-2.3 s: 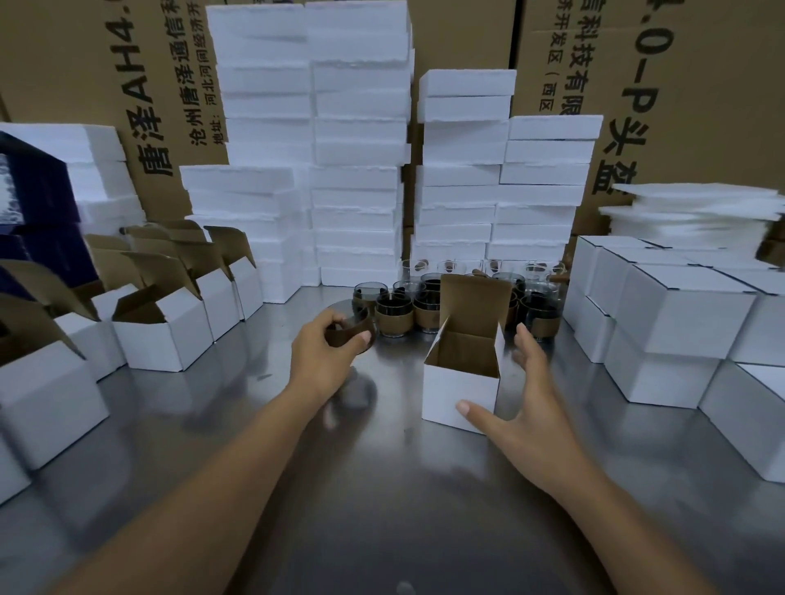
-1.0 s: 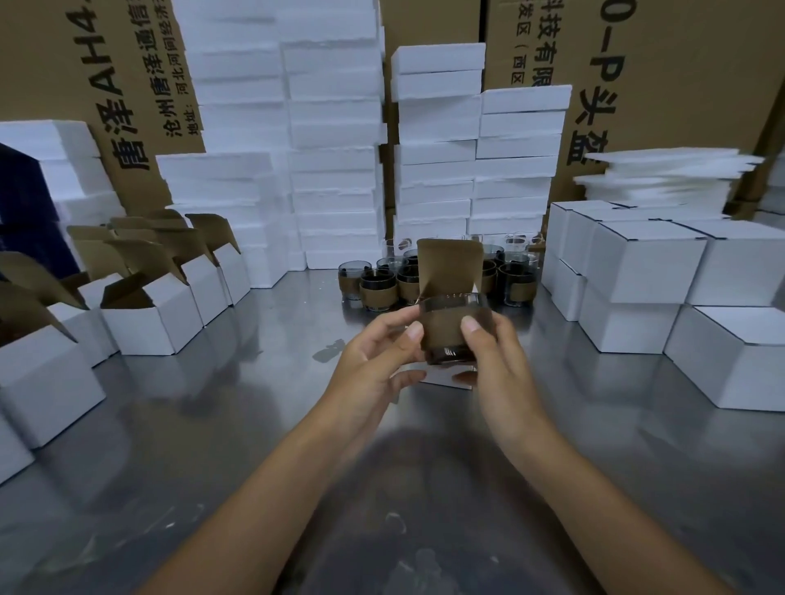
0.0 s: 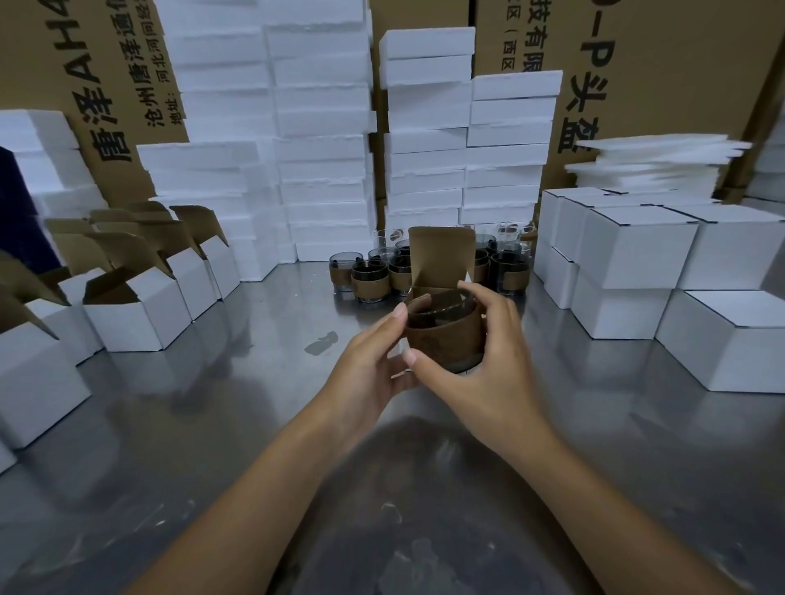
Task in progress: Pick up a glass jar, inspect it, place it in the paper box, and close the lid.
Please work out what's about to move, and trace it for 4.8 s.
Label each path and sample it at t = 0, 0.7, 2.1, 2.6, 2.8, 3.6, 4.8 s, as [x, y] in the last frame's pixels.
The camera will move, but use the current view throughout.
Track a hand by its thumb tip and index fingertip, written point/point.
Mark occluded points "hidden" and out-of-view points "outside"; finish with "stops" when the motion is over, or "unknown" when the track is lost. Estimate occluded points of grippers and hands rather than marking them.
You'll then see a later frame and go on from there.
glass jar with brown sleeve: [444, 329] [451, 330] [451, 342] [458, 319] [457, 318] [462, 305] [462, 311]
small white paper box: [439, 343] [439, 343] [439, 343] [439, 343] [439, 343] [440, 363] [453, 375]
left hand: [410, 304]/[443, 301] [429, 343]/[435, 294] [434, 329]/[435, 317] [421, 324]/[431, 296] [412, 314]/[430, 298] [426, 338]/[425, 323] [446, 354]/[431, 355]
right hand: [403, 354]/[452, 281] [417, 362]/[456, 284] [440, 308]/[433, 314] [409, 349]/[468, 274] [413, 346]/[469, 275] [416, 333]/[470, 268] [436, 331]/[451, 329]

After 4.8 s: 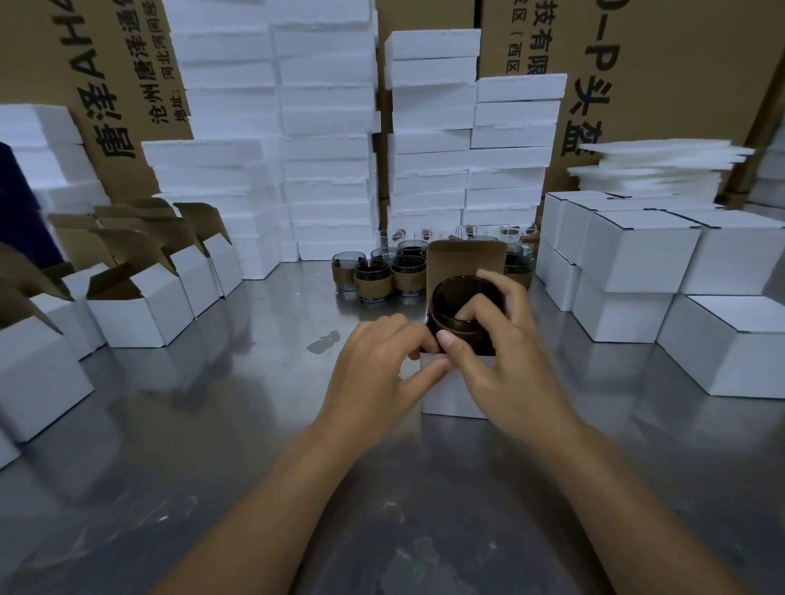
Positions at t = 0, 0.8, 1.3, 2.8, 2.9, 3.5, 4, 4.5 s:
glass jar with brown sleeve: [466, 312] [453, 343] [453, 343] hidden hidden hidden hidden hidden
small white paper box: [456, 375] [462, 369] [450, 370] [443, 370] [443, 369] [438, 368] stops
left hand: [449, 355]/[434, 355] [453, 340]/[431, 294] [426, 321]/[424, 294] [430, 328]/[424, 315] [425, 328]/[425, 311] [423, 342]/[418, 304] stops
right hand: [439, 332]/[455, 330] [499, 298]/[489, 279] [469, 320]/[475, 297] [436, 330]/[443, 321] [445, 321]/[443, 326] [460, 325]/[446, 305] [466, 318]/[448, 321] [409, 372]/[449, 328]

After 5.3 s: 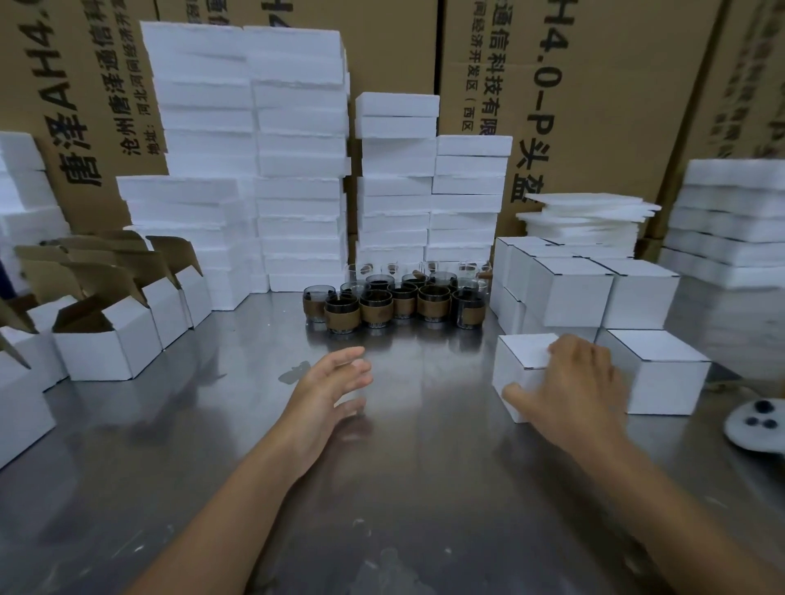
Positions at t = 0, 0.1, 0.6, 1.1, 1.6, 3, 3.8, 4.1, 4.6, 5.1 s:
small white paper box: [532, 374] [553, 372] [567, 364] [579, 367] stops
small white paper box: [107, 340] [107, 340] [107, 340] [107, 340] [101, 338] [379, 356] [392, 374] [411, 372] [416, 369] [416, 368]
left hand: [376, 370]/[368, 351] [368, 365]/[368, 351] [359, 364]/[365, 352] [350, 368]/[352, 356] [166, 331]/[147, 322] [408, 353]/[396, 339] [386, 351]/[357, 336] [397, 357]/[379, 340] [331, 325]/[324, 301] [346, 328]/[338, 325]
right hand: [508, 382]/[554, 352] [535, 379]/[582, 352] [555, 368]/[597, 344] [425, 392]/[427, 374] [431, 401]/[425, 404] [400, 407]/[426, 339] [404, 390]/[430, 333] [409, 382]/[432, 333] [404, 398]/[440, 335] [404, 395]/[437, 335]

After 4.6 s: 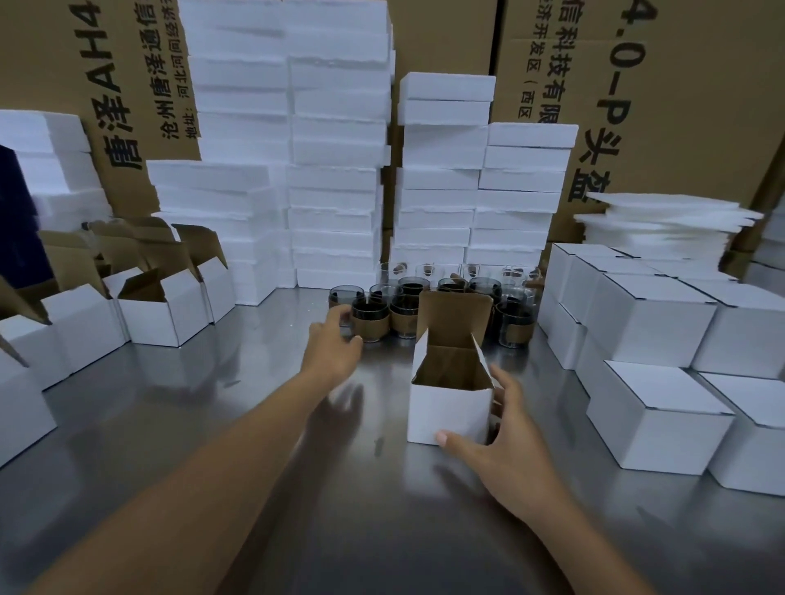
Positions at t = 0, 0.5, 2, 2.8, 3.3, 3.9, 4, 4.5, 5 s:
glass jar with brown sleeve: [369, 321] [360, 337] [462, 394] [482, 384] [474, 400] [471, 404] [470, 404] [477, 406] [485, 401]
small white paper box: [450, 399] [450, 398] [449, 433] stops
left hand: [356, 333]/[350, 305] [372, 337]/[363, 335] [442, 389]/[434, 352] [438, 388]/[450, 349] [431, 376]/[459, 355] [436, 391]/[461, 354] [436, 400]/[461, 357] [453, 430]/[468, 366] [446, 392]/[464, 360]
right hand: [433, 434]/[481, 360] [434, 431]/[477, 360] [448, 405]/[470, 350] [494, 373]/[479, 370] [437, 414]/[488, 353] [421, 438]/[487, 359] [424, 437]/[487, 360] [432, 435]/[492, 364] [467, 402]/[486, 365]

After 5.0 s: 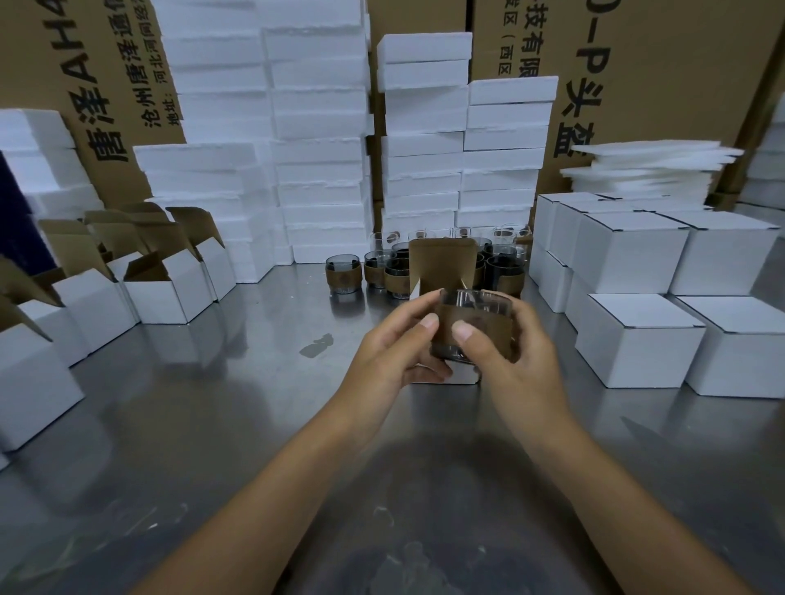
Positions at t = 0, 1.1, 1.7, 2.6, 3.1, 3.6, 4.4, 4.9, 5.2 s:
glass jar with brown sleeve: [472, 326] [474, 323] [475, 307] [482, 307] [487, 307] [471, 319] [458, 346] [458, 346] hidden
small white paper box: [443, 353] [443, 353] [442, 352] [467, 375] [462, 377] [459, 378] [467, 375] [458, 379] [456, 374]
left hand: [437, 322]/[453, 295] [454, 341]/[442, 297] [439, 345]/[440, 311] [457, 353]/[456, 353] [460, 359]/[449, 355] [456, 359]/[444, 356] [430, 319]/[414, 295] [428, 337]/[428, 308] [408, 328]/[426, 321]
right hand: [456, 328]/[473, 297] [455, 334]/[469, 292] [440, 338]/[486, 269] [462, 319]/[491, 278] [452, 330]/[491, 278] [454, 341]/[464, 339] [486, 327]/[499, 297] [471, 341]/[472, 307] [491, 308]/[465, 314]

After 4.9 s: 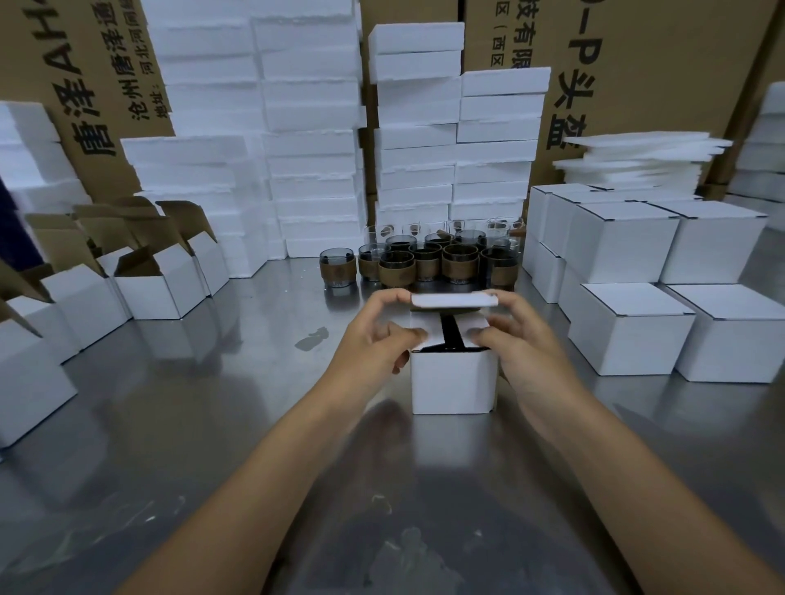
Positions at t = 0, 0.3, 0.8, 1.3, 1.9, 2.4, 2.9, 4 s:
small white paper box: [454, 368] [452, 364] [447, 365] [441, 362] [437, 358] [434, 349] [441, 355] [735, 267]
left hand: [423, 328]/[423, 299] [403, 319]/[421, 312] [421, 314]/[420, 311] [418, 327]/[419, 296] [414, 337]/[414, 299] [431, 334]/[400, 294] [378, 301]/[379, 298] [392, 323]/[398, 308]
right hand: [466, 331]/[466, 297] [486, 298]/[460, 304] [457, 319]/[453, 310] [480, 308]/[454, 316] [459, 323]/[458, 311] [427, 358]/[454, 313] [422, 371]/[463, 305] [707, 267]/outside

